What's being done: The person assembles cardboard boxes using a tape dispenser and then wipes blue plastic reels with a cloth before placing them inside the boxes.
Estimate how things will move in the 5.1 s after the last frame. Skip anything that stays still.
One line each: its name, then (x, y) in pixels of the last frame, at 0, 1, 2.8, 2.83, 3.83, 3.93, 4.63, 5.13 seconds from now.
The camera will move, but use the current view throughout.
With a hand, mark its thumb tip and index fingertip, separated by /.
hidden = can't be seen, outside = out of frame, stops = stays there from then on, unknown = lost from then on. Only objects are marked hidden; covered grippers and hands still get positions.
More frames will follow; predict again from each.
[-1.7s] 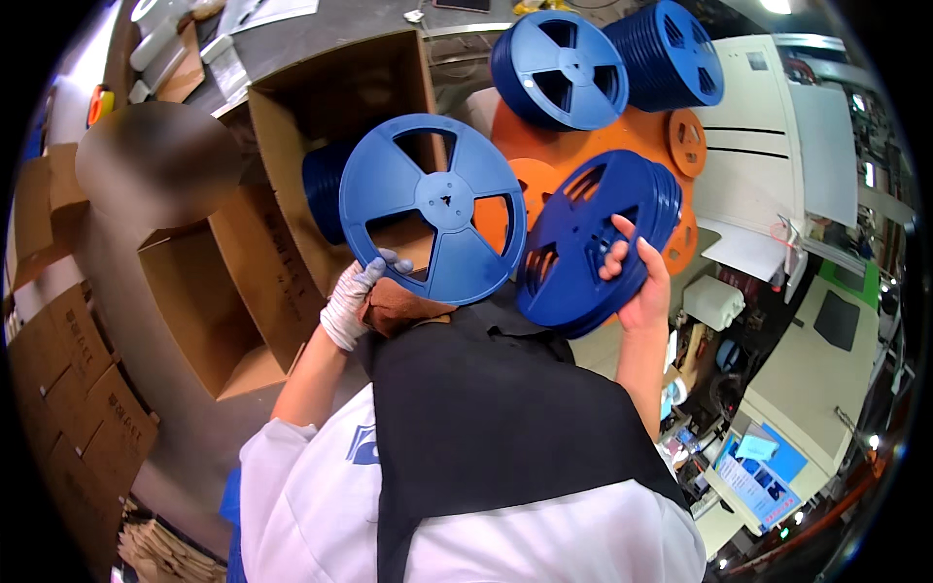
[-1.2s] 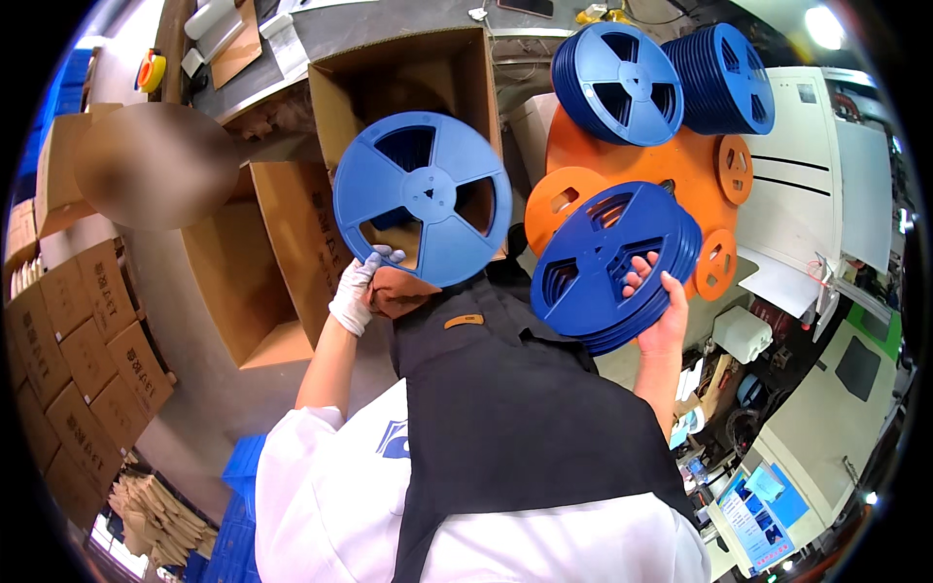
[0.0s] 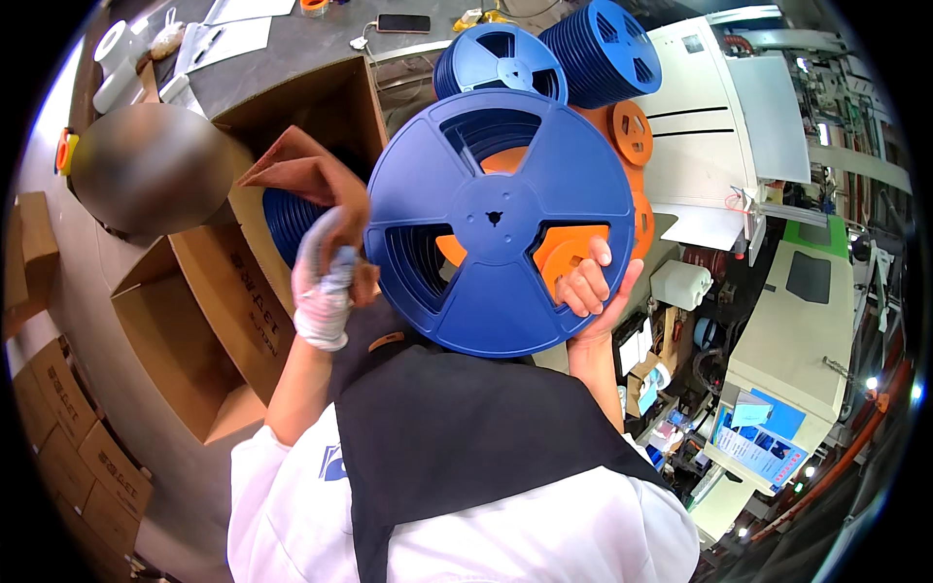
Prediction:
brown wiping cloth: (315, 181) (356, 249) (335, 270) (336, 265) (365, 264) (391, 304) (308, 332) (348, 257)
blue plastic reel: (497, 219) (493, 223) (340, 204) (350, 197) (350, 197) hidden hidden hidden
blue plastic reel: hidden hidden (506, 238) (511, 238) (487, 211) (413, 188) (338, 224) (343, 196)
blue plastic reel: hidden hidden hidden hidden hidden (535, 208) (524, 232) (513, 236)
stack of blue plastic reels, dwindling to one: (503, 226) (500, 232) (519, 244) (523, 245) (564, 235) (548, 216) (533, 239) (522, 240)
left hand: (360, 254)/(344, 212) (383, 292)/(362, 250) (332, 249)/(319, 242) (333, 249)/(321, 242) (393, 298)/(409, 281) (369, 279)/(377, 267) (281, 303)/(289, 292) (337, 238)/(327, 228)
right hand: (642, 262)/(608, 266) (636, 248)/(600, 254) (582, 238)/(547, 234) (585, 239)/(549, 236) (635, 222)/(572, 202) (620, 219)/(566, 201) (612, 234)/(567, 222) (586, 239)/(549, 232)

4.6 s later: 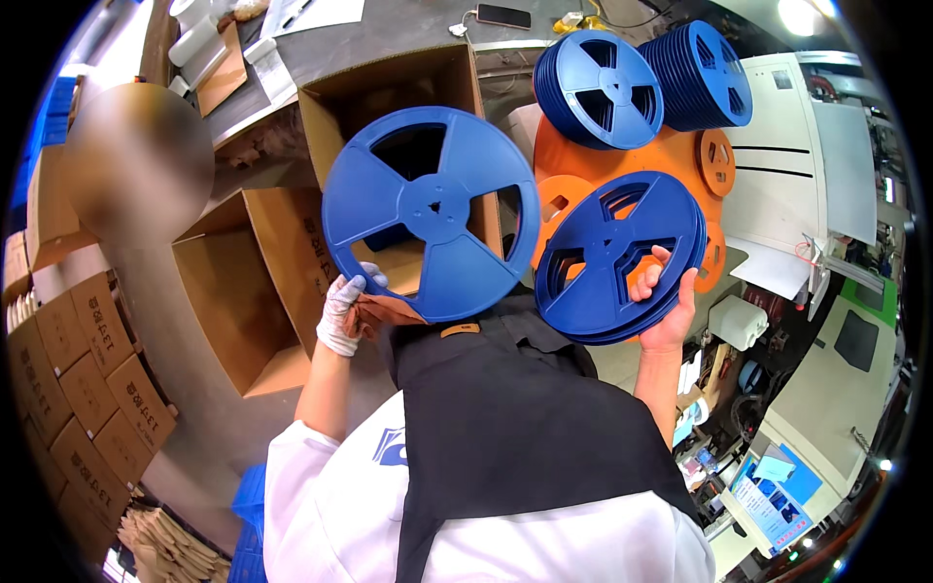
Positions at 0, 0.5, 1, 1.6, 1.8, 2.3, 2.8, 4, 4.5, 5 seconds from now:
brown wiping cloth: (382, 312) (429, 242) (412, 227) (455, 281) (472, 301) (415, 308) (398, 317) (599, 169) (400, 182) (420, 300)
blue plastic reel: (432, 211) (433, 181) (453, 179) (453, 179) hidden hidden hidden hidden hidden hidden
blue plastic reel: (615, 251) (604, 253) (600, 228) (593, 222) (519, 185) (480, 194) (458, 200) (509, 230) (529, 223) (535, 223)
stack of blue plastic reels, dwindling to one: (622, 259) (612, 259) (604, 234) (650, 231) (653, 246) (623, 258) (623, 260) (625, 259) (575, 288) (582, 281)
left hand: (359, 279)/(368, 270) (420, 221)/(411, 210) (446, 253)/(459, 217) (477, 280)/(500, 263) (435, 254)/(446, 239) (395, 269)/(407, 256) (378, 281)/(387, 266) (589, 266)/(631, 228) (379, 182)/(379, 155) (407, 246)/(435, 235)
right hand: (697, 268)/(657, 248) (672, 268)/(639, 255) (713, 285)/(684, 264) (728, 243)/(684, 212) (697, 250)/(668, 232) (680, 258)/(657, 253) (682, 262)/(647, 256) (612, 296)/(596, 274) (644, 288)/(622, 265) (658, 265)/(638, 240)

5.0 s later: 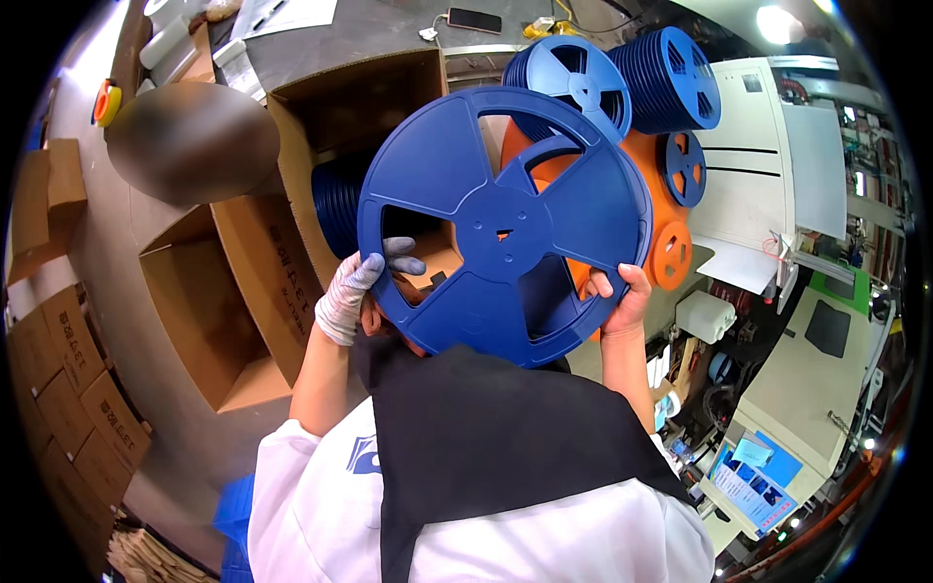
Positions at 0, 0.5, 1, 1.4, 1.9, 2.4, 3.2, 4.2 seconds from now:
brown wiping cloth: (391, 309) (333, 315) (364, 254) (415, 251) (412, 132) (517, 179) (388, 198) (469, 262)
blue plastic reel: (503, 229) (432, 209) (375, 184) (398, 183) hidden hidden hidden hidden
stack of blue plastic reels, dwindling to one: (551, 284) (576, 224) (568, 262) (583, 268) (548, 213) (510, 232) (531, 185) (430, 205)
left hand: (376, 255)/(404, 243) (321, 255)/(342, 249) (357, 203)/(362, 208) (418, 226)/(395, 216) (419, 179)/(408, 135) (509, 243)/(521, 201) (388, 206)/(382, 180) (390, 211)/(451, 203)
right hand: (626, 266)/(606, 242) (609, 226)/(583, 213) (605, 264)/(585, 256) (605, 283)/(596, 272) (643, 278)/(629, 272) (612, 284)/(601, 291) (658, 241)/(631, 243) (515, 311)/(527, 256)

